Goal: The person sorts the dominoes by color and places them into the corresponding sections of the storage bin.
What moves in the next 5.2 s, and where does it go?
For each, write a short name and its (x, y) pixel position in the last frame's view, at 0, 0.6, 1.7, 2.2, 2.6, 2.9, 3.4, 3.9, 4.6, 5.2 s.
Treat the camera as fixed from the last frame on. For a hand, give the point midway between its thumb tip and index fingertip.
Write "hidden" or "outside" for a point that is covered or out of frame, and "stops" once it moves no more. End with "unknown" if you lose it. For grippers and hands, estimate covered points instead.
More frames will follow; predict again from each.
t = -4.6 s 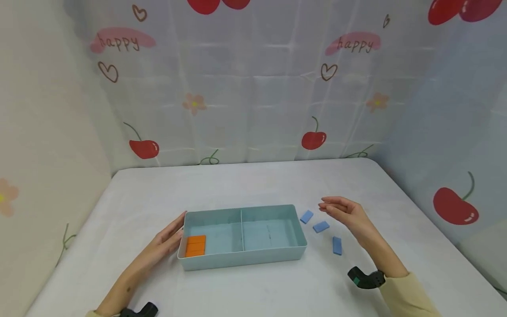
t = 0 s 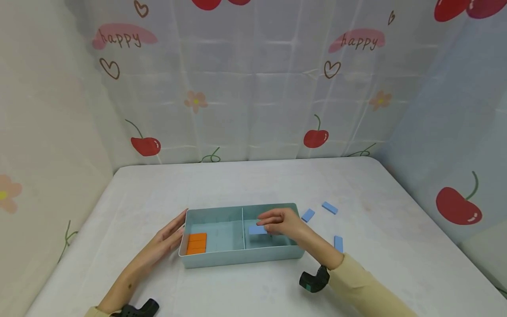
blue domino: (257, 230) (255, 241) hidden hidden hidden hidden hidden hidden hidden hidden
right hand: (264, 222) (260, 233) (261, 244) (259, 244) (258, 240) (273, 217) (337, 221) (343, 230) (338, 235) (344, 237)

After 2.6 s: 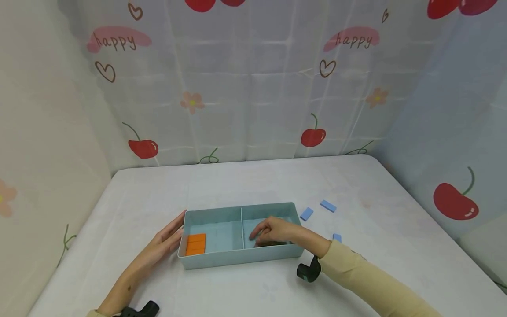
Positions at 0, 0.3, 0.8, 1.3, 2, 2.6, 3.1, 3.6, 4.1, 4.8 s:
blue domino: (337, 239) (337, 239) (337, 239) (337, 239) (337, 246) (340, 245) (341, 238) (331, 222) (298, 214) (261, 227)
right hand: (256, 240) (271, 217) (335, 220) (341, 228) (336, 234) (342, 236) (346, 230) (338, 216) (306, 208) (267, 220)

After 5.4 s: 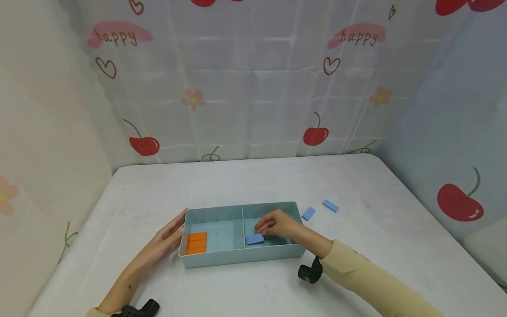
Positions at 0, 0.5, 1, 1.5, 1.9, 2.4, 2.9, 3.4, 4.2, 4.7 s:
right hand: (262, 231) (261, 229) (258, 234) (255, 237) (255, 236) (289, 198) (314, 203) (312, 206) (314, 210) (315, 210)

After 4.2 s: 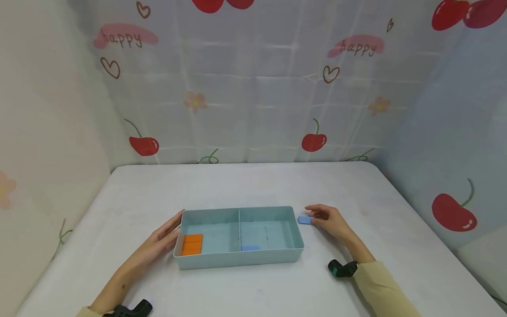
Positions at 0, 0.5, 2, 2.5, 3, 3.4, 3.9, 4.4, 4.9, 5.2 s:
blue domino: (306, 220) (305, 220) (294, 204) (268, 210) (253, 226) (251, 231) (250, 240) stops
right hand: (311, 214) (312, 215) (304, 198) (277, 204) (260, 216) (258, 223) (256, 232) (255, 233) stops

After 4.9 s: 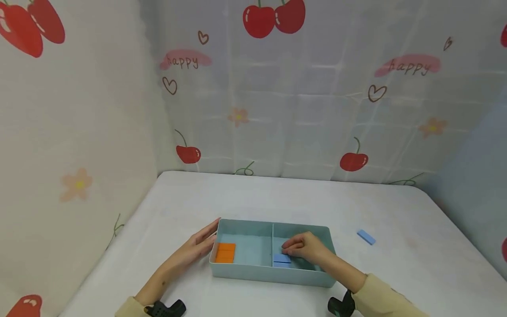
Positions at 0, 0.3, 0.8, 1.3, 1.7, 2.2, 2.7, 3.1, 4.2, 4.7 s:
right hand: (287, 250) (286, 251) (287, 251) (287, 248) (295, 233) (340, 217) (379, 223) (376, 233) stops

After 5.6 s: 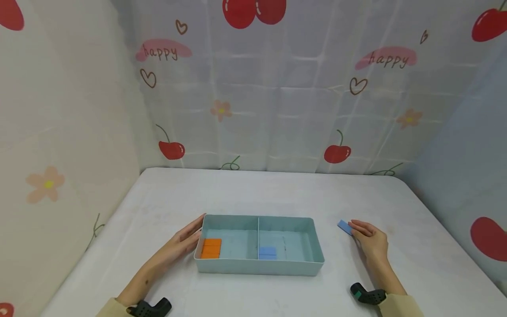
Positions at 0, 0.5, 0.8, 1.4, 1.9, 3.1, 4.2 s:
blue domino: (345, 227) (346, 227) (346, 225) (321, 208) (289, 218) (270, 239) (267, 244)
right hand: (355, 225) (355, 224) (355, 221) (332, 205) (298, 213) (275, 232) (272, 237)

